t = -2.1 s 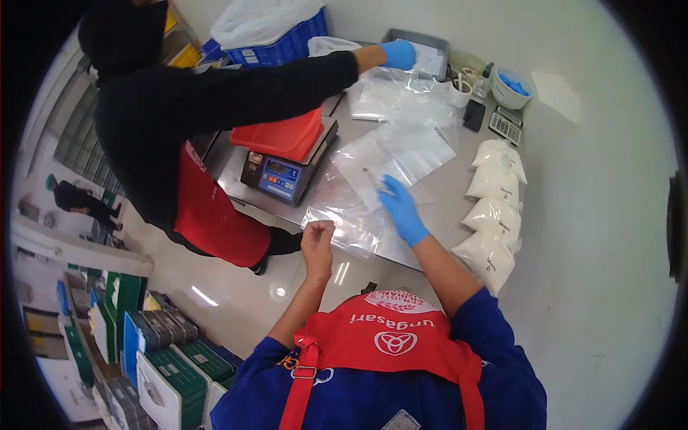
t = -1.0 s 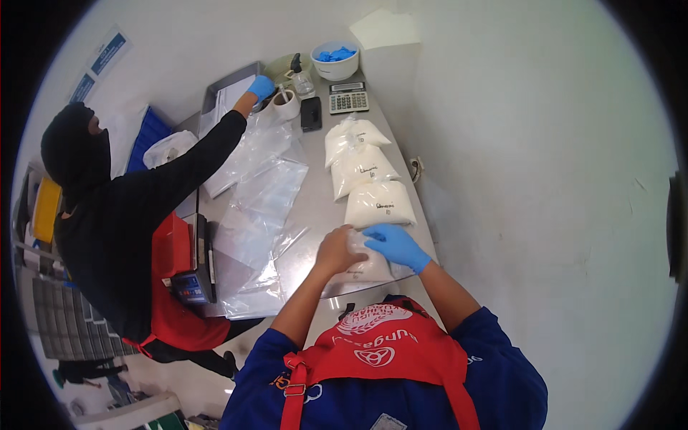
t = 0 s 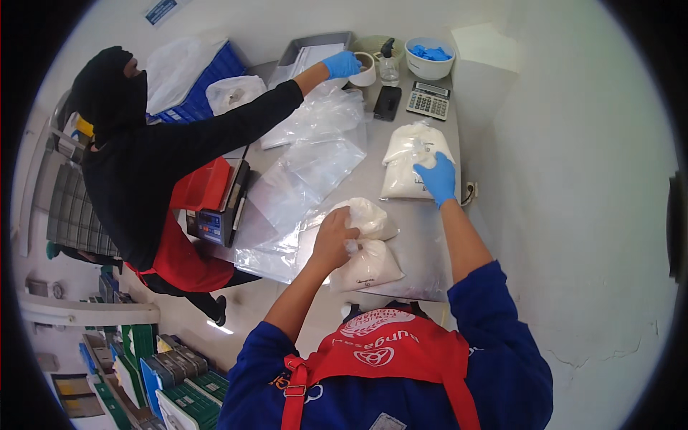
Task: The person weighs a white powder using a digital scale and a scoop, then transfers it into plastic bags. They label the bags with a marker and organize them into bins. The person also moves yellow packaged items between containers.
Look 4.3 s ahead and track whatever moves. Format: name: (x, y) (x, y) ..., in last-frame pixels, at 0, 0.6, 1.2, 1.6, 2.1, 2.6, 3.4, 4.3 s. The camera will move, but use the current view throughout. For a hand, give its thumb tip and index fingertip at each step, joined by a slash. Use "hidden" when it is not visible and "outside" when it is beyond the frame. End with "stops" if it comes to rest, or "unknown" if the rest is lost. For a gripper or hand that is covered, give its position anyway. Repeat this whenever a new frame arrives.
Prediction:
tied bag of white powder: (368, 267) (369, 275) (371, 275) (361, 298) (295, 383) (273, 396) hidden (140, 337)
tied bag of white powder: (365, 218) (372, 232) (375, 231) (349, 259) (266, 380) (257, 403) hidden (136, 346)
tied bag of white powder: (412, 175) (353, 200) (353, 200) (341, 212) (365, 189) (225, 273) (162, 325) (124, 297)
tied bag of white powder: (417, 140) (417, 146) (353, 167) (346, 179) hidden hidden (155, 311) (119, 283)
left hand: (357, 248)/(356, 238) (358, 256)/(361, 247) (361, 256)/(368, 248) (345, 292)/(347, 283) (286, 387)/(280, 384) (270, 404)/(268, 406) (228, 384)/(234, 388) (141, 346)/(142, 349)
right hand: (419, 166)/(430, 157) (397, 148)/(398, 144) (367, 179)/(354, 164) (359, 217)/(342, 192) (366, 175)/(373, 152) (209, 269)/(212, 248) (151, 317)/(151, 315) (115, 292)/(115, 292)

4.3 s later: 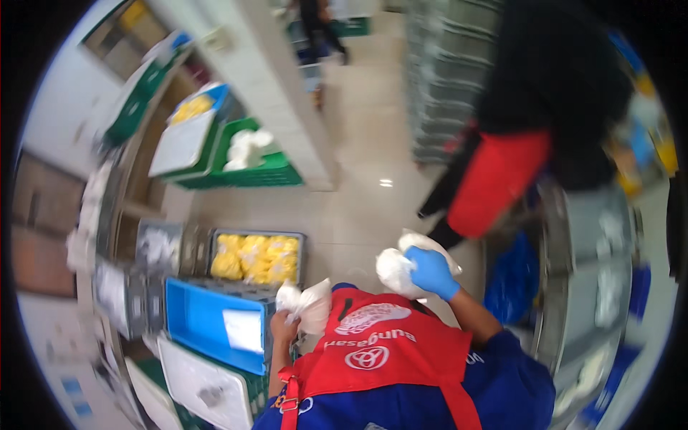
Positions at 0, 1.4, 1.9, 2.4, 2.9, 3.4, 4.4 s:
tied bag of white powder: (314, 304) (194, 211) (148, 181) (159, 140) (159, 150) stops
tied bag of white powder: (288, 298) (168, 204) (130, 171) (150, 133) (165, 134) stops
tied bag of white powder: (396, 272) (214, 143) (178, 150) stops
tied bag of white powder: (425, 247) (219, 126) (183, 135) stops
left hand: (299, 319)/(291, 317) (183, 215)/(181, 220) (140, 189)/(138, 191) (152, 147)/(152, 150) (188, 168)/(184, 167) (216, 169)/(220, 165) (330, 190)/(327, 188)
right hand: (408, 265)/(408, 261) (219, 132)/(219, 132) (182, 148)/(182, 147) (246, 161)/(253, 161) (244, 219)/(250, 224) (258, 169)/(262, 173) (278, 268)/(278, 266)

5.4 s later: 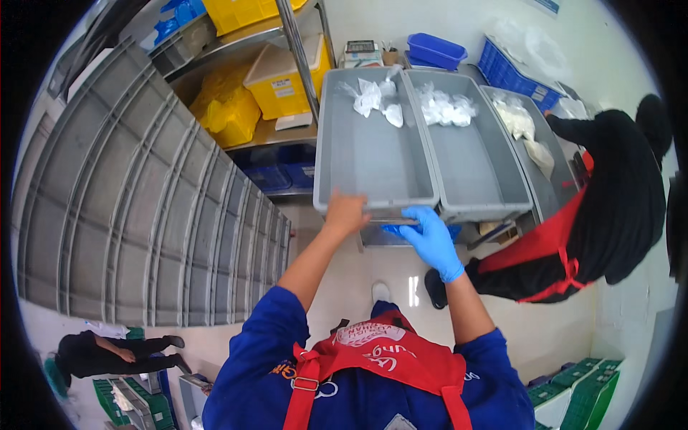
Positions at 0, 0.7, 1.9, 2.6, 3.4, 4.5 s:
gray plastic bin: (374, 142) (366, 174) (329, 283) outside outside hidden
bunch of small white packets: (375, 97) (369, 130) (465, 179) hidden hidden hidden
left hand: (367, 213)/(364, 202) (353, 283)/(355, 272) (326, 366)/(309, 367) outside unknown
right hand: (404, 231)/(407, 213) (363, 128)/(365, 121) (463, 172)/(473, 161) (313, 374)/(307, 372) outside unknown

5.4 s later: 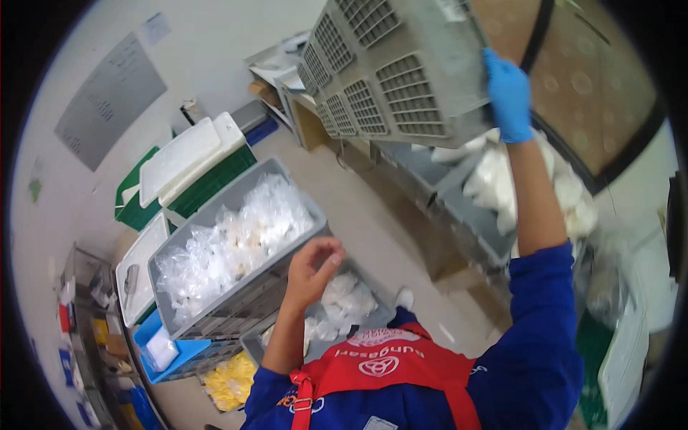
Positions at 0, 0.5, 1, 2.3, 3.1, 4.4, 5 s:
gray plastic bin: (398, 70) (352, 111) (355, 112) (379, 108) hidden hidden hidden
left hand: (336, 259)/(336, 249) (350, 205)/(340, 196) (319, 120)/(326, 128) (342, 137)/(324, 138) (482, 342)/(491, 351) (421, 417)/(419, 413) (435, 423)/(440, 418)
right hand: (488, 53)/(487, 69) (335, 104)/(333, 105) (330, 119)/(331, 114) (412, 153)/(413, 153) (455, 394)/(451, 394) outside (440, 416)/(439, 413)

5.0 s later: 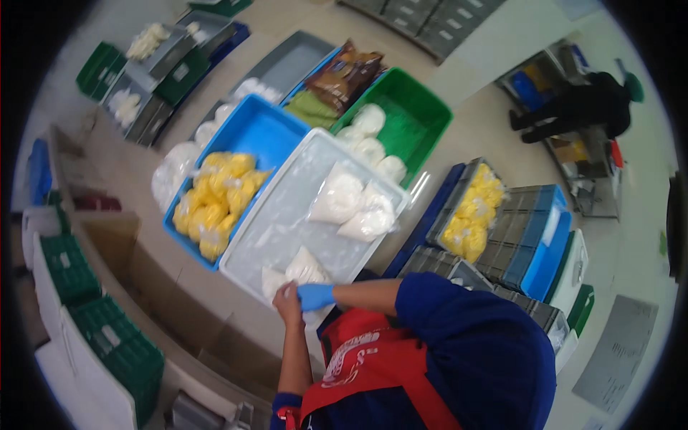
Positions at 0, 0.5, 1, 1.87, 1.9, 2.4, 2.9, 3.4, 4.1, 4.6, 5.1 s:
tied bag of white powder: (306, 270) (309, 274) (309, 275) (307, 277) (308, 277) (309, 276) (312, 275) (313, 328) (376, 429) outside outside
tied bag of white powder: (275, 284) (275, 278) (275, 278) (274, 284) (274, 283) (269, 288) (268, 289) (276, 361) outside outside outside
tied bag of white powder: (371, 215) (371, 215) (371, 215) (370, 216) (370, 215) (318, 206) (322, 230) (320, 243) outside outside outside
tied bag of white powder: (338, 196) (336, 196) (316, 196) (337, 240) (337, 240) (337, 240) (350, 262) (330, 258) outside outside outside
left hand: (291, 285)/(283, 284) (310, 295)/(290, 286) (301, 291)/(289, 288) (309, 294)/(290, 288) (309, 295)/(291, 289) (302, 291)/(294, 289) (304, 291)/(296, 289) (313, 358)/(308, 358) outside outside outside
right hand: (298, 310)/(297, 306) (358, 214)/(352, 207) (320, 185)/(319, 183) (384, 215)/(384, 217) (382, 213)/(382, 214) (350, 214)/(340, 212) (366, 255)/(346, 252) (332, 250)/(326, 241) outside outside outside

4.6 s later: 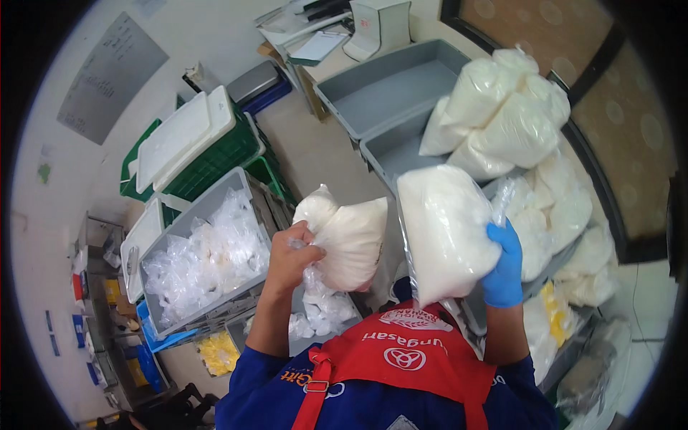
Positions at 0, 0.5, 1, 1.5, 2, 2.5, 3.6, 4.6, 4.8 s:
tied bag of white powder: (350, 245) (314, 212) (284, 140) (387, 92) (438, 63) (439, 71) (439, 71) hidden hidden
tied bag of white powder: (316, 211) (300, 161) (279, 87) (378, 36) (427, 35) (396, 49) (436, 59) hidden hidden
tied bag of white powder: (444, 262) (402, 104) (457, 70) (434, 53) (434, 53) (453, 92) (461, 93) hidden hidden
tied bag of white powder: (446, 231) (389, 70) (435, 61) (428, 50) (428, 50) (428, 50) hidden hidden hidden
left hand: (322, 253)/(311, 252) (292, 189)/(284, 188) (263, 109)/(256, 108) (377, 47)/(371, 45) (441, 29)/(436, 33) (387, 34)/(382, 37) (437, 58)/(441, 46) (472, 267)/(476, 272) (456, 340)/(457, 346)
right hand: (489, 228)/(479, 205) (419, 64)/(415, 62) (434, 50)/(443, 55) (427, 79)/(434, 82) (418, 107)/(420, 109) (435, 97)/(439, 105) (459, 152)/(460, 150) (446, 372)/(448, 372) (380, 407)/(380, 408)

